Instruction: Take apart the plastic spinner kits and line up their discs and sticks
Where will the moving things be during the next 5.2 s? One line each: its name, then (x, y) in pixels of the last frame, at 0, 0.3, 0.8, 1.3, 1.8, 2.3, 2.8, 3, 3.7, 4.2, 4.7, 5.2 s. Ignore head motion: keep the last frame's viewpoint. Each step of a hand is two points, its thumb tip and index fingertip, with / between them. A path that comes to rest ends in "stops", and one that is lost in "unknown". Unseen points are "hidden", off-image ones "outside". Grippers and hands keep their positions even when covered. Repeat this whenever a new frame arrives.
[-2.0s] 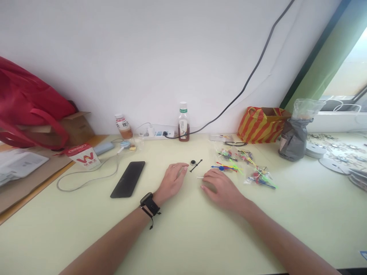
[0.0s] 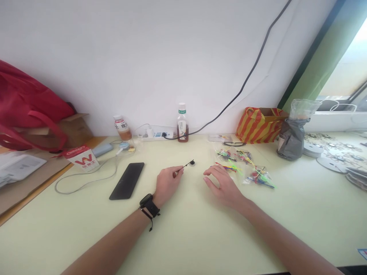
black spinner arrow stick: (185, 167) (184, 167) (187, 167) (187, 167) (186, 172) (195, 179) (196, 180) (196, 179) (196, 180) (196, 180) (198, 182) (200, 188)
black spinner disc: (192, 162) (192, 162) (196, 166) (196, 166) (195, 174) (194, 181) (196, 181) (196, 181) (196, 181) (196, 181) (198, 183) (200, 189)
white plastic spinner: hidden hidden hidden hidden hidden hidden hidden hidden hidden (223, 175) (221, 173) (209, 184)
blue plastic spinner: (220, 168) (220, 168) (220, 168) (220, 168) (220, 168) (220, 168) (220, 168) (220, 168) (220, 168) (220, 168) (219, 169) (194, 181)
red plastic spinner: (225, 167) (225, 167) (225, 167) (225, 167) (225, 167) (225, 167) (225, 167) hidden hidden hidden hidden (203, 178)
left hand: (182, 170)/(185, 169) (182, 170)/(184, 170) (183, 170)/(186, 171) (182, 170)/(185, 171) (179, 173)/(183, 174) (187, 175)/(192, 176) (190, 181)/(195, 181) (191, 182)/(198, 180) (185, 175)/(188, 167) (190, 174)/(191, 166) (196, 185)/(200, 181) (201, 194)/(202, 172)
right hand: (208, 178)/(206, 178) (206, 182)/(204, 183) (205, 184)/(204, 186) (205, 184)/(204, 187) (205, 184)/(204, 188) (204, 181)/(202, 181) (207, 180)/(204, 182) (208, 180)/(205, 181) (206, 180)/(204, 168) (213, 169)/(214, 174) (219, 173)/(216, 168) (208, 179)/(205, 170)

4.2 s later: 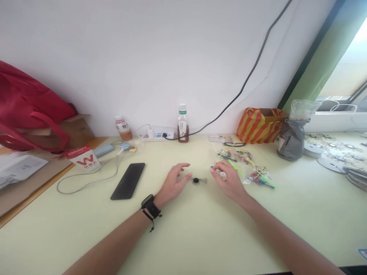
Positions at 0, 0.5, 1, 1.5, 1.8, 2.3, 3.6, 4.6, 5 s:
black spinner arrow stick: (196, 180) (198, 182) (200, 188) stops
black spinner disc: (196, 181) (198, 183) (200, 189) stops
white plastic spinner: (222, 175) (221, 173) (209, 184) (206, 187) (212, 188) stops
blue plastic spinner: (217, 169) (218, 169) (194, 181) stops
small clear plastic bag: hidden hidden hidden hidden hidden (213, 148) (207, 150) (201, 148) (197, 148)
left hand: (190, 174)/(191, 167) (197, 185)/(200, 181) (202, 195)/(202, 173) (200, 191)/(202, 178) (199, 185)/(199, 170) (192, 162)/(190, 157) (184, 171)/(185, 166) (195, 155)/(196, 136) (192, 146)/(185, 153)
right hand: (213, 170)/(214, 174) (219, 173)/(216, 168) (208, 179)/(205, 171) (200, 193)/(195, 181) (205, 178)/(203, 172) (209, 152)/(209, 146) (204, 164)/(202, 158) (208, 148)/(206, 146) (206, 145)/(204, 140)

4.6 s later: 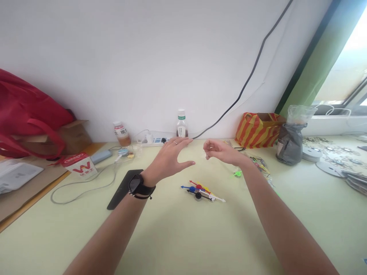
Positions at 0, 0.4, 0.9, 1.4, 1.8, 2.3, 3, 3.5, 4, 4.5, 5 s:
small clear plastic bag: (201, 154) (196, 154) (192, 154) (187, 138) (190, 157) (188, 153) (191, 155) (192, 162) (192, 159) (192, 158) (192, 151)
left hand: (195, 162)/(195, 142) (191, 153)/(184, 159) (188, 149)/(183, 156) (185, 141)/(184, 146) (175, 145)/(175, 145) (178, 141)/(180, 144) (181, 139)/(200, 148) (174, 138)/(202, 155) (168, 136)/(199, 152) (171, 138)/(199, 154) (192, 150)/(186, 128)
right hand: (207, 154)/(206, 152) (206, 151)/(204, 146) (202, 157)/(200, 155) (195, 164)/(189, 146) (203, 155)/(197, 141) (203, 139)/(202, 146) (208, 136)/(193, 156) (206, 138)/(182, 160) (205, 135)/(177, 147) (218, 130)/(178, 149) (210, 128)/(185, 143)

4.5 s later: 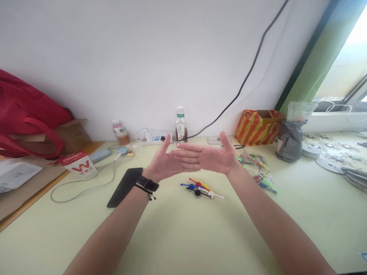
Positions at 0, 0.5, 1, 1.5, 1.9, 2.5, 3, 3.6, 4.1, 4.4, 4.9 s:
red plastic spinner: (198, 184) (198, 184) (198, 184) (198, 184) (197, 185) (210, 162) (208, 143) (207, 140) (199, 149) (202, 146) (200, 156)
yellow plastic spinner: (204, 186) (204, 186) (204, 186) (204, 186) (204, 186) (210, 169) (201, 148) (182, 174) stops
small clear plastic bag: (191, 156) (190, 148) (196, 154) (189, 154) (182, 158) (184, 162) (182, 164) (187, 164) stops
left hand: (170, 136)/(198, 152) (190, 148)/(185, 126) (192, 166)/(200, 139) (186, 165)/(188, 140) (183, 171)/(182, 152) (183, 172)/(186, 158) (189, 167)/(195, 157) (190, 170)/(201, 161) stops
right hand: (217, 127)/(177, 146) (209, 126)/(183, 141) (201, 130)/(192, 149) (198, 139)/(194, 149) (194, 188)/(196, 186) (206, 162)/(207, 161) (207, 139)/(207, 138) (206, 136)/(208, 134) (203, 145)/(202, 146) (207, 144)/(204, 144) (199, 153)/(198, 155)

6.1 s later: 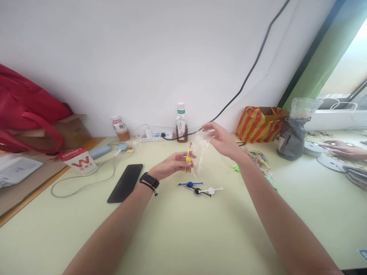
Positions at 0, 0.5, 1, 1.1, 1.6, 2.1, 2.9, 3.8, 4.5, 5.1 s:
black spinner arrow stick: (197, 191) (197, 191) (197, 191) (197, 191) (197, 191) (197, 191) (197, 191) (197, 191) (197, 191) (188, 179)
black spinner disc: (197, 192) (197, 192) (197, 192) (197, 192) (197, 192) (197, 192) (197, 192) (197, 192) (197, 192) (188, 180)
white plastic spinner: (211, 190) (211, 190) (211, 190) (211, 190) (211, 190) (211, 190) (211, 190) (211, 190) (211, 190) (203, 185)
blue plastic spinner: (190, 184) (190, 184) (191, 156) (199, 147) (200, 135) (193, 144) (189, 158) (188, 162) (182, 160) (180, 162)
red plastic spinner: (189, 154) (181, 153) (188, 162) (189, 161) (190, 159) (192, 163) (191, 161) (195, 164) (188, 158) (187, 160)
yellow plastic spinner: (188, 160) (181, 154) (186, 162) (187, 163) (187, 163) (189, 166) hidden (192, 168) hidden hidden
left hand: (192, 164)/(196, 158) (188, 159)/(185, 151) (192, 166)/(190, 157) (192, 167)/(191, 157) (195, 167)/(192, 156) (196, 168)/(194, 158) (194, 165)/(192, 155) (195, 170)/(194, 158) (192, 163)/(191, 154) (193, 167)/(193, 161)
right hand: (207, 138)/(203, 131) (197, 190)/(199, 185) (198, 153)/(195, 155) (200, 142)/(199, 143) (205, 126)/(206, 127) (200, 139)/(197, 141) (195, 147)/(193, 149) (196, 149)/(195, 153) (204, 202)/(205, 189) (200, 185)/(200, 184)

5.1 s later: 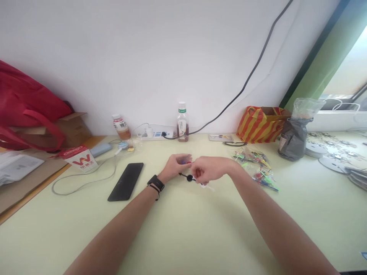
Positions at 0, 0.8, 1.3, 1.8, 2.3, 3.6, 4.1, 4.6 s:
black spinner arrow stick: (189, 178) (187, 140) (195, 154) (196, 156) (193, 141) (189, 160) stops
black spinner disc: (189, 179) (187, 140) (195, 154) (196, 156) (193, 141) (189, 160) stops
white plastic spinner: (204, 184) (188, 155) (190, 161) (191, 160) (190, 160) (193, 159) stops
red plastic spinner: (188, 159) (191, 162) (193, 164) (193, 164) (194, 163) (196, 163) (195, 164) (195, 160)
left hand: (194, 166)/(193, 160) (195, 164)/(193, 161) (197, 166)/(195, 163) (196, 166)/(196, 161) (197, 167)/(195, 161) (191, 148)/(195, 147) (191, 143)/(196, 144) (184, 137)/(190, 138)
right hand: (201, 184)/(201, 183) (189, 142)/(190, 144) (193, 146)/(194, 148) (204, 150)/(203, 153) (205, 142)/(202, 145) (198, 154)/(195, 151) (193, 157)/(193, 159) (198, 138)/(204, 123)

